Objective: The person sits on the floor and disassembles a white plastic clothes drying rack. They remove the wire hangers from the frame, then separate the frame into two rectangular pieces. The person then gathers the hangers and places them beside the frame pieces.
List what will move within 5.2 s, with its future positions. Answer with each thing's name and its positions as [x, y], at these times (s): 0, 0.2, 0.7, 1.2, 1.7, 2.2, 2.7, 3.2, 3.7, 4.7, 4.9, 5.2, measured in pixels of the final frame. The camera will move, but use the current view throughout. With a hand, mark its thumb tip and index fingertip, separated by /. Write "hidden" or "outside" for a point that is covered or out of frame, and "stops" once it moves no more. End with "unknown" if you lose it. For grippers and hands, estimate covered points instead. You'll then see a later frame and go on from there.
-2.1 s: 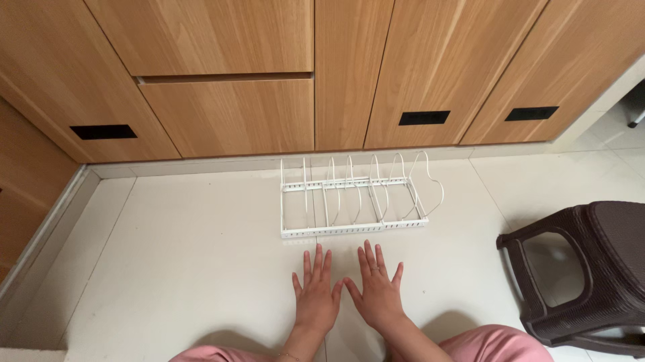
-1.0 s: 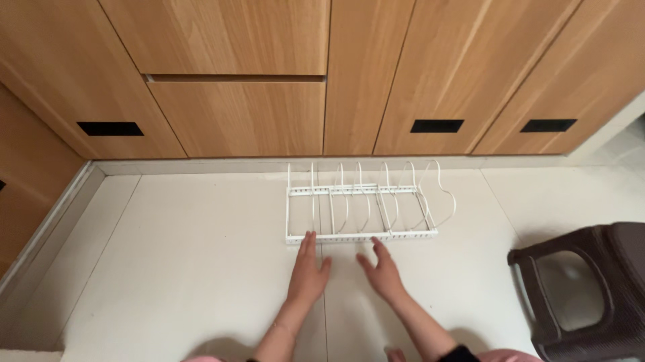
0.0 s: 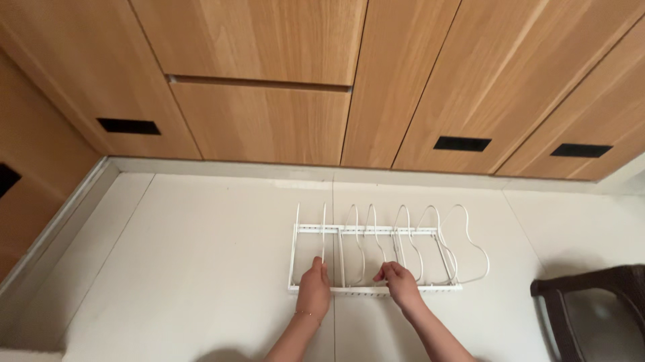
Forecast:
white rectangular rack frame: [372, 259] [368, 279] [367, 306] stops
white wire hanger: [324, 236] [316, 256] [310, 289] [313, 292] [313, 292] [318, 299] [321, 311] [328, 309] [355, 279] [179, 262] [208, 279] [215, 288]
white wire hanger: [295, 239] [288, 257] [279, 290] [274, 299] stops
white wire hanger: [359, 244] [352, 263] [350, 293] stops
white wire hanger: [378, 241] [373, 263] [377, 291] stops
white wire hanger: [413, 244] [409, 265] [411, 291] [406, 288] stops
white wire hanger: [444, 244] [442, 266] [446, 287] stops
white wire hanger: [474, 243] [472, 266] [476, 286] stops
left hand: [324, 264]/[324, 270] [315, 286]/[314, 291] [314, 328]/[313, 333] [307, 330]/[297, 316] [305, 339]/[300, 334] [324, 328]/[323, 332] [325, 343]/[321, 348] [326, 341]/[323, 349] [312, 334]/[295, 316] [144, 295]/[165, 300] [176, 303]/[194, 308] [185, 314]/[201, 315]
right hand: [386, 265]/[378, 274] [378, 290]/[372, 299] [390, 326]/[381, 333] [385, 323]/[387, 321] [319, 264]/[327, 247] [306, 261]/[304, 258] [311, 264]/[305, 267] [324, 265]/[314, 257] [368, 260]/[356, 248] [337, 275]/[330, 263] [341, 311]/[334, 301] [316, 338]/[311, 332]

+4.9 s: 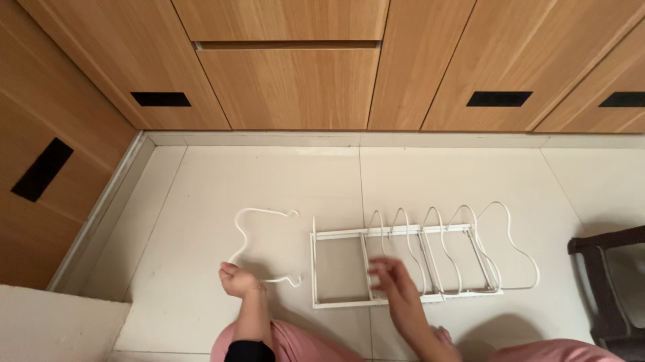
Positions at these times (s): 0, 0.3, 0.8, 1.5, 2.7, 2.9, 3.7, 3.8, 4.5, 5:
white wire hanger: [247, 242] [253, 251] [258, 261] stops
white wire hanger: [314, 258] [314, 258] [314, 258] [320, 263] [230, 242] [230, 246] [251, 248] stops
white wire hanger: [383, 248] [383, 248] [383, 248] [383, 248] [383, 248] [383, 248] [383, 248] [383, 248] [376, 252] [364, 258]
left hand: [221, 264]/[237, 268] [228, 274]/[242, 275] [278, 235]/[266, 232] [318, 223]/[322, 230] [199, 265]/[217, 267] [202, 276]/[217, 275] [249, 240]/[229, 241] [286, 229]/[270, 221] [380, 225]/[373, 219] [356, 227]/[356, 225]
right hand: [382, 271]/[373, 262] [356, 296]/[350, 290] [317, 316]/[321, 289] [329, 312]/[323, 306] [359, 300]/[356, 287] [371, 314]/[368, 303] [403, 305]/[403, 294] [395, 309]/[397, 292] [369, 294]/[372, 297] [378, 286]/[378, 289]

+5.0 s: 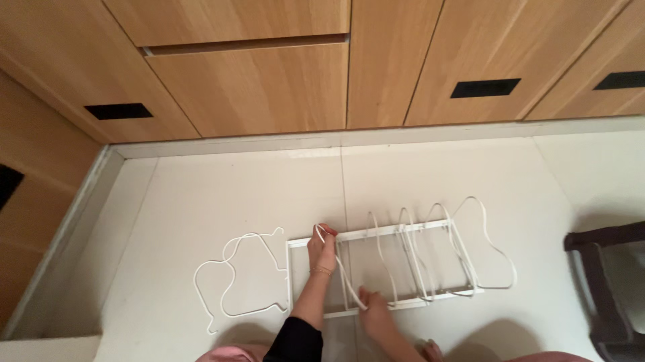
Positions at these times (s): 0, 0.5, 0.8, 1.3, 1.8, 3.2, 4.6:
white wire hanger: [341, 267] [342, 266] [326, 259] [231, 239] [228, 262] [247, 263] [247, 263]
white wire hanger: [381, 256] [381, 256] [381, 256] [381, 256] [381, 256] [387, 254] [312, 230]
left hand: [330, 234]/[331, 232] [335, 229]/[336, 224] [311, 219]/[301, 221] [178, 264]/[194, 267] [180, 269]/[186, 269] [398, 231]/[378, 215] [268, 240]/[269, 235]
right hand: [360, 294]/[361, 297] [357, 294]/[360, 313] [354, 294]/[362, 303] [342, 303]/[338, 290] [361, 331]/[358, 325] [384, 285]/[382, 304] [393, 298]/[385, 287]

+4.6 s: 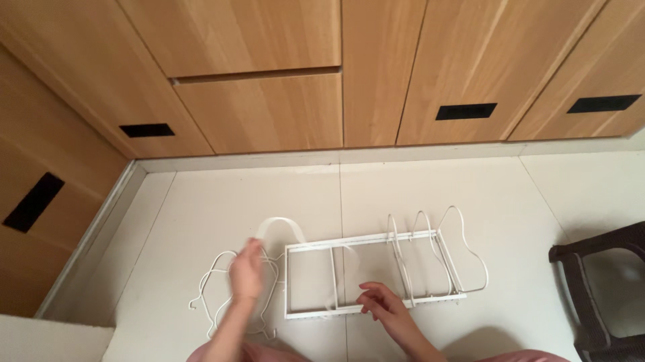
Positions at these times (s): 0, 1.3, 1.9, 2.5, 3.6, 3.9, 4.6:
white wire hanger: [297, 236] [240, 274] stops
white wire hanger: [400, 256] [400, 256] [397, 264] [400, 273] [380, 261] [354, 238] [217, 265]
left hand: [258, 243]/[260, 240] [248, 263]/[229, 257] [412, 235]/[395, 223] [418, 245]/[415, 234] [391, 231]/[379, 204] [310, 227]/[311, 233] [209, 307]/[218, 294]
right hand: [366, 300]/[362, 291] [420, 287]/[421, 279] [397, 293]/[397, 313] [393, 295]/[386, 308] [373, 301]/[375, 312] [388, 290]/[385, 283] [378, 309]/[375, 308]

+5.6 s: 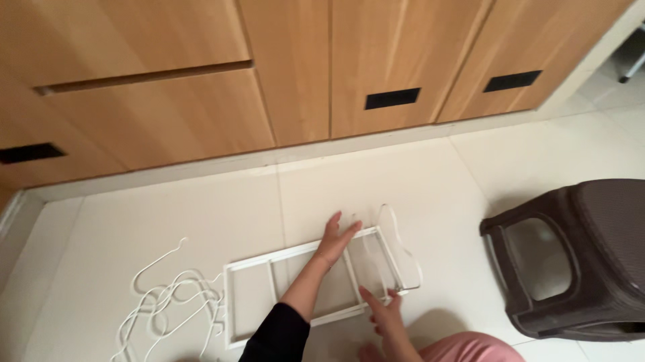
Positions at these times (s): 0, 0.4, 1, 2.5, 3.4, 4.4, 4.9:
white wire hanger: [368, 256] [365, 260] [361, 262] [356, 259] [141, 332] [147, 312] [147, 312]
left hand: [356, 224]/[335, 213] [368, 229]/[357, 227] [361, 227]/[355, 227] [366, 233]/[344, 212] [138, 348]/[148, 346] [223, 268]/[206, 268] [410, 323]/[401, 296]
right hand: [364, 292]/[388, 295] [377, 284]/[365, 308] [372, 285]/[365, 306] [386, 279]/[379, 296] [342, 303]/[348, 317] [408, 251]/[402, 257] [401, 259]/[399, 263]

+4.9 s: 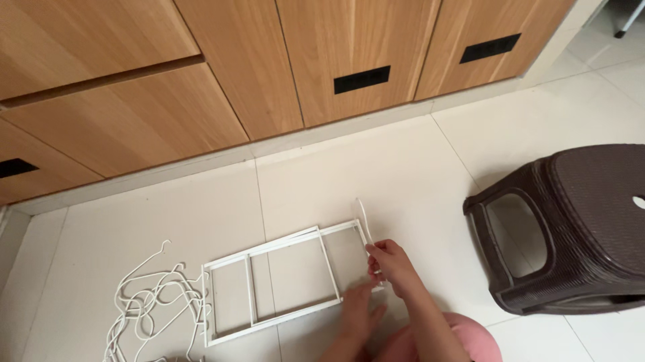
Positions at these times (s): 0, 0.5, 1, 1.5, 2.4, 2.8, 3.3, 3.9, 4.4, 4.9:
white rectangular rack frame: [292, 282] [300, 280] [289, 263] [283, 265] [283, 265] [283, 265] [283, 265] [283, 265] [283, 265] [311, 241]
white wire hanger: [372, 241] [382, 238] [379, 255] [369, 272] [378, 275] [375, 278] [218, 300] [104, 353] [118, 340] [120, 336]
left hand: [385, 308]/[376, 281] [268, 315]/[260, 330] [253, 280]/[228, 296] [323, 316]/[331, 324] [369, 305]/[365, 312] [377, 306]/[375, 313] [196, 287]/[207, 293] outside [109, 351]/[110, 361] [191, 288]/[179, 281]
right hand: [370, 246]/[370, 249] [382, 238]/[376, 237] [370, 251]/[372, 264] [357, 233]/[364, 228] [370, 243]/[367, 239] [361, 251]/[355, 233] [305, 289]/[317, 236] [318, 316]/[324, 295] [332, 313]/[329, 308] [372, 260]/[373, 253]

